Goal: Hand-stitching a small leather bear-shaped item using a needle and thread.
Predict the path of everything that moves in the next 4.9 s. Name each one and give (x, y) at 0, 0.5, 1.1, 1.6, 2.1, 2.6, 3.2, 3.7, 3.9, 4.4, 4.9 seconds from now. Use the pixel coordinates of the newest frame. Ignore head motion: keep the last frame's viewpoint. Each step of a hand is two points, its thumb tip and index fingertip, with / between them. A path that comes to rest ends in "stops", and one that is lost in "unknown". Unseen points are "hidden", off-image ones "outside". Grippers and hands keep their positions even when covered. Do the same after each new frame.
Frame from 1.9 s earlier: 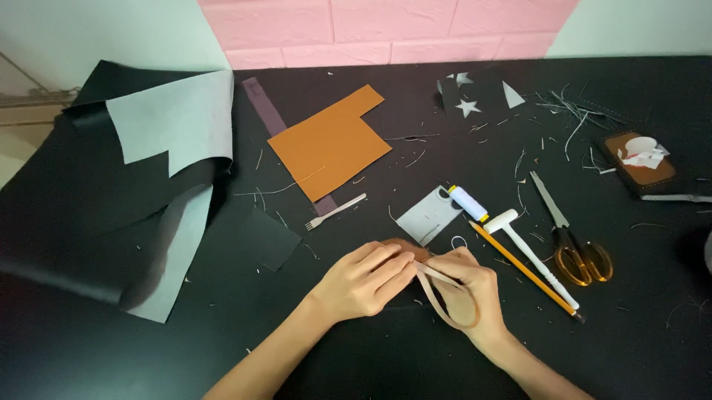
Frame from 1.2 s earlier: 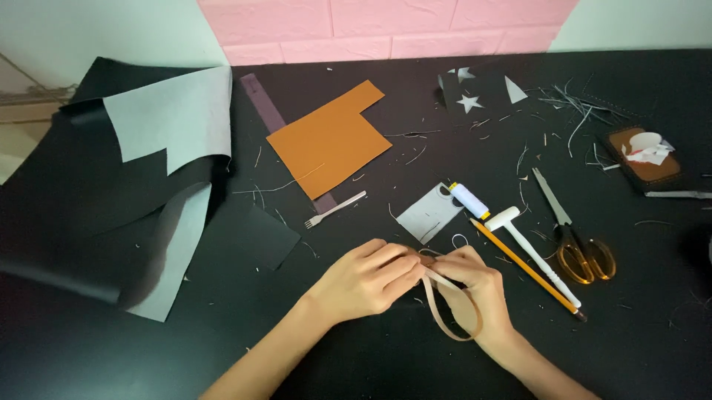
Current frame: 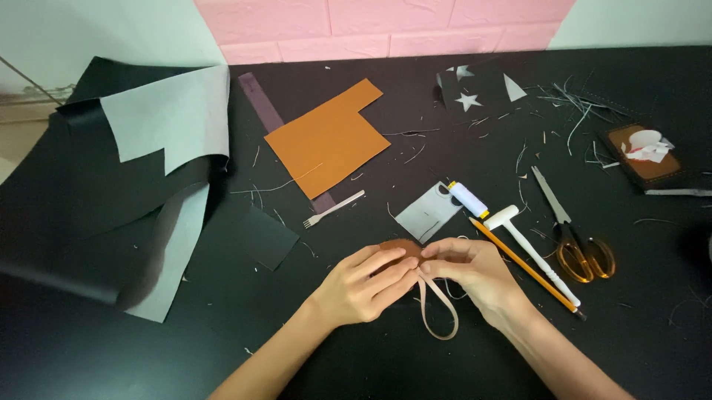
brown leather bear charm with strap loop: (400, 252) (401, 250) (401, 249) (400, 249) (400, 248) (399, 245) (401, 263) (399, 278) (408, 280) (412, 287) (413, 289)
sewing needle with white thread: (421, 261) (421, 260) (420, 257) (420, 258) (419, 258) (416, 259) (417, 255) (414, 255) (414, 235) (524, 122) (601, 107)
left hand: (411, 279)/(419, 275) (412, 277)/(418, 275) (416, 267)/(416, 265) (414, 270)/(418, 268) (412, 270)/(416, 268) (413, 267)/(413, 268) (411, 264)/(411, 267) (410, 267)/(412, 263) (413, 271)/(415, 273) (410, 262)/(414, 256) (411, 264)/(412, 260)
right hand: (417, 270)/(418, 254) (414, 270)/(417, 256) (423, 262)/(417, 252) (422, 262)/(419, 252) (417, 264)/(417, 254) (415, 266)/(413, 257) (420, 254)/(413, 264) (416, 253)/(415, 265) (414, 224)/(413, 232) (530, 119)/(535, 124) (618, 114)/(607, 105)

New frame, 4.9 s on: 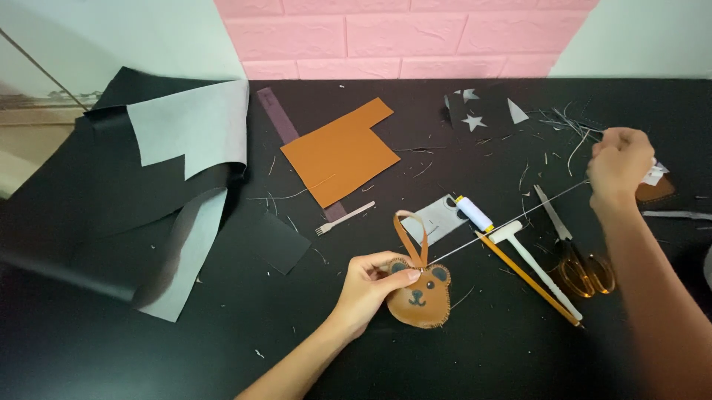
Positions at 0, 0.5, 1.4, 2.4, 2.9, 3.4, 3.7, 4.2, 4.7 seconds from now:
brown leather bear charm with strap loop: (419, 297) (421, 303) (419, 293) (417, 265) (433, 242) (413, 239) (411, 247) (415, 265) (420, 242)
sewing needle with white thread: (597, 132) (604, 119) (608, 121) (433, 292) (446, 242) (445, 262) (416, 249) (417, 253) (437, 232)
left hand: (418, 273)/(418, 270) (419, 277)/(422, 272) (412, 269)/(418, 266) (403, 259)/(405, 227) (396, 240)/(407, 227) (400, 261)/(389, 228) (412, 282)/(397, 234) (392, 271)/(398, 232) (405, 253)/(397, 234)
right hand: (613, 140)/(603, 131) (616, 117)/(612, 117) (611, 118)/(620, 117) (442, 292)/(434, 297) (470, 252)/(466, 269) (458, 270)/(448, 261) (430, 252)/(419, 245) (419, 249)/(413, 248) (438, 237)/(428, 232)

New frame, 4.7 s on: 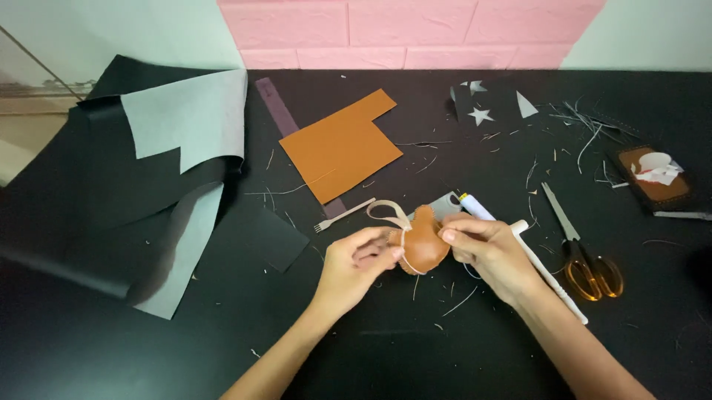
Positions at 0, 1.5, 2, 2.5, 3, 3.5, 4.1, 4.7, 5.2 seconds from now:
brown leather bear charm with strap loop: (423, 242) (418, 249) (412, 259) (411, 261) (415, 259) (417, 248) (429, 255) (460, 270) (464, 271)
sewing needle with white thread: (441, 231) (415, 253) (411, 256) (409, 258) (412, 260) (418, 264) (424, 272) (452, 277) (456, 282)
left hand: (407, 254)/(400, 233) (406, 259)/(405, 244) (400, 258)/(404, 255) (398, 258)/(405, 254) (401, 259)/(405, 255) (403, 258)/(408, 263) (414, 266)/(418, 267) (453, 275)/(454, 274) (450, 272)/(453, 267)
right hand: (442, 236)/(431, 231) (422, 260)/(418, 263) (419, 266)/(413, 267) (417, 267)/(411, 270) (421, 268)/(415, 272) (433, 272)/(420, 265) (438, 283)/(423, 288) (462, 276)/(449, 292) (467, 288)/(446, 294)

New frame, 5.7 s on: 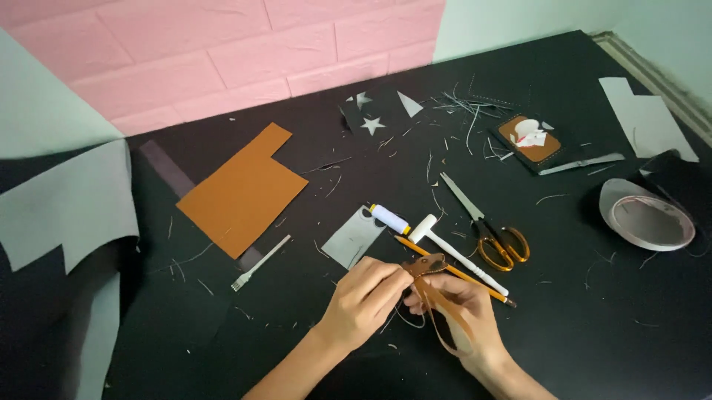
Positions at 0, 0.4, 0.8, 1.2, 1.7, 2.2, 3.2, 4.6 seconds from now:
brown leather bear charm with strap loop: (418, 272) (416, 265) (399, 265) (403, 270) (401, 250) (398, 254) (397, 268) (407, 270)
sewing needle with white thread: (414, 284) (416, 272) (415, 270) (412, 261) (390, 250) (394, 252) (401, 260) (551, 89)
left hand: (408, 278)/(410, 275) (409, 271)/(409, 268) (403, 270)/(409, 271) (402, 265)/(412, 268) (386, 251)/(386, 250) (386, 254)/(382, 260) (392, 265)/(401, 267) (382, 254)/(388, 253)
right hand: (424, 288)/(410, 287) (451, 268)/(441, 263) (420, 270)/(410, 269) (416, 259)/(410, 267) (428, 245)/(432, 230) (409, 276)/(395, 281) (402, 260)/(396, 264) (568, 93)/(557, 80)

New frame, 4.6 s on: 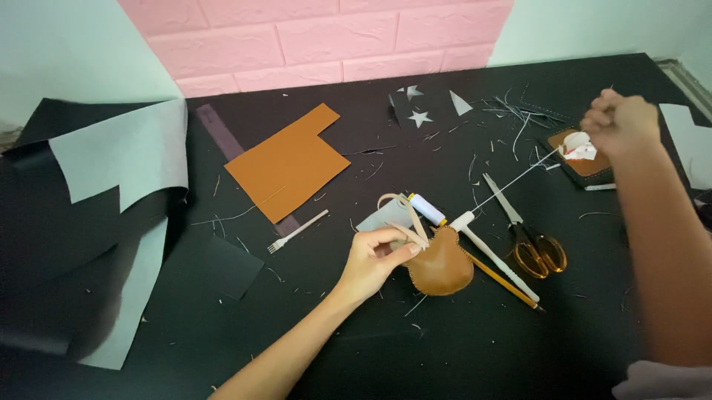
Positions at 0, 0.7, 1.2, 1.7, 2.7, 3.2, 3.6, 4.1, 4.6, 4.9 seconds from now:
brown leather bear charm with strap loop: (441, 264) (440, 260) (438, 233) (428, 217) (412, 239) (410, 253) (405, 228) (415, 238) (418, 240) (421, 244)
sewing needle with white thread: (601, 102) (618, 71) (703, 97) (672, 114) (572, 168) (529, 196) (495, 218) (454, 244) (456, 248) (461, 244)
left hand: (418, 246)/(423, 245) (419, 245)/(423, 245) (418, 251)/(424, 248) (411, 248)/(423, 245) (418, 247)/(424, 219) (426, 264)/(433, 248) (423, 242)/(417, 217) (439, 257)/(436, 228) (443, 260)/(439, 231) (447, 262)/(439, 237)
right hand: (619, 108)/(610, 93) (627, 70)/(628, 72) (701, 90)/(675, 70) unknown

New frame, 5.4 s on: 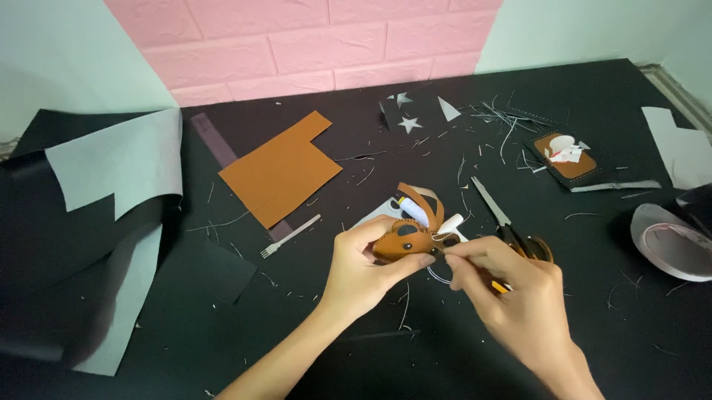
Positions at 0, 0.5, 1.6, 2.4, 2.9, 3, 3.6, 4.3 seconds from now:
brown leather bear charm with strap loop: (407, 242) (407, 243) (409, 247) (424, 259) (422, 261) (423, 263) (430, 275) (435, 277)
sewing needle with white thread: (442, 250) (441, 247) (439, 245) (436, 255) (437, 265) (437, 268) (442, 278) (445, 276)
left hand: (432, 259)/(426, 234) (431, 259)/(425, 233) (426, 252)/(423, 234) (418, 245)/(424, 242) (425, 254)/(428, 254) (405, 251)/(425, 254) (428, 267)/(429, 263) (430, 260)/(435, 263)
right hand: (455, 260)/(447, 251) (454, 261)/(448, 250) (450, 253)/(442, 253) (447, 260)/(430, 259) (448, 267)/(437, 255) (449, 271)/(435, 252) (450, 282)/(440, 269) (452, 275)/(447, 265)

